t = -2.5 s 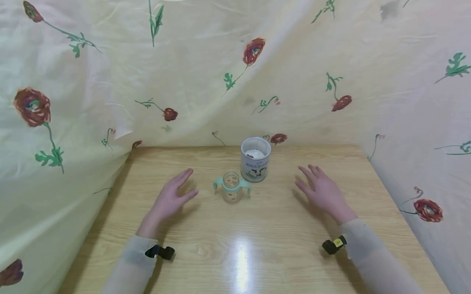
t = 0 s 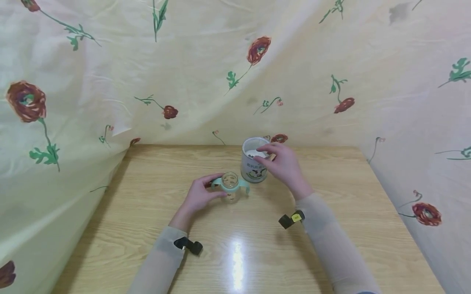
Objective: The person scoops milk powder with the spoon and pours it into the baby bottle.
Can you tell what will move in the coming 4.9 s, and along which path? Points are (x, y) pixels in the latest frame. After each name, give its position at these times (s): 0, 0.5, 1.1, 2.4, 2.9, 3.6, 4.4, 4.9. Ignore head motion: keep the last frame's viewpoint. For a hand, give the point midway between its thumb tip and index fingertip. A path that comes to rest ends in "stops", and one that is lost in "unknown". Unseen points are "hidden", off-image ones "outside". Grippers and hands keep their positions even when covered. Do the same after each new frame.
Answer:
metal measuring spoon: (251, 156) (251, 156) hidden (256, 157) (259, 155) (259, 153) stops
right hand: (264, 155) (260, 157) (261, 160) (266, 154) (270, 152) (270, 149) (267, 149) (271, 142)

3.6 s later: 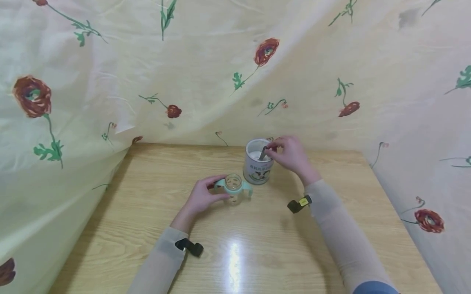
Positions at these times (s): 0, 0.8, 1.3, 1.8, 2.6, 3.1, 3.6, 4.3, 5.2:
metal measuring spoon: (263, 154) (263, 154) (264, 151) (265, 150) (266, 150) (266, 150) (268, 147) (271, 146) (258, 162)
right hand: (274, 151) (271, 151) (275, 143) (278, 141) (285, 141) (288, 142) (289, 142) (294, 143) (281, 158)

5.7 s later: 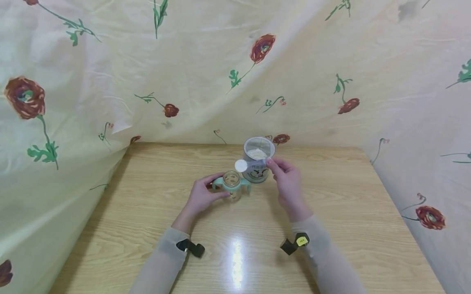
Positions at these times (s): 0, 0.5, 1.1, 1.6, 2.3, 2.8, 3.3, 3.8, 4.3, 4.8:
metal measuring spoon: (251, 164) (244, 170) (239, 177) (238, 181) (237, 182) (237, 182) (237, 183) (237, 182) (239, 179) (243, 171)
right hand: (275, 159) (268, 166) (259, 177) (254, 183) (252, 187) (254, 187) (253, 188) (254, 186) (257, 180) (267, 169)

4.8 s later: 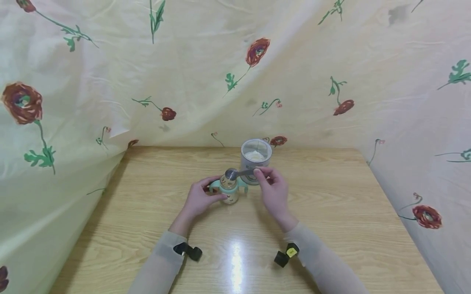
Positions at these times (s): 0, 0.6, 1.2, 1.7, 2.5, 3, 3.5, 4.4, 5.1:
metal measuring spoon: (240, 173) (251, 160) (268, 147) (265, 149) (262, 148) (262, 148) (261, 151) stops
right hand: (264, 171) (278, 158) (292, 146) (287, 146) (279, 145) stops

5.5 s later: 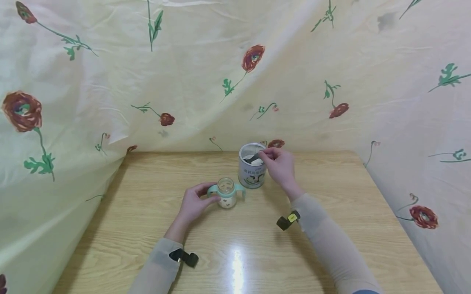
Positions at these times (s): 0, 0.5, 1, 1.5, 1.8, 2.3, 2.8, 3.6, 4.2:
metal measuring spoon: (254, 158) (254, 157) (257, 154) (259, 152) (260, 151) (260, 151) (262, 151) (258, 158) (252, 166)
right hand: (269, 153) (271, 151) (279, 148) (282, 149) (282, 150) (282, 150) (283, 150) (280, 157) (276, 163)

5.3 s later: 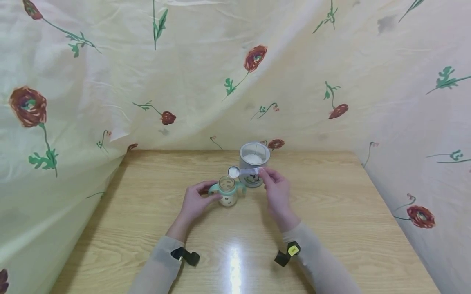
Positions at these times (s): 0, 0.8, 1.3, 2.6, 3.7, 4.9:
metal measuring spoon: (244, 171) (239, 177) (235, 185) (239, 177) (265, 153) (259, 153)
right hand: (267, 169) (260, 178) (249, 188) (260, 179) (288, 153) (269, 152)

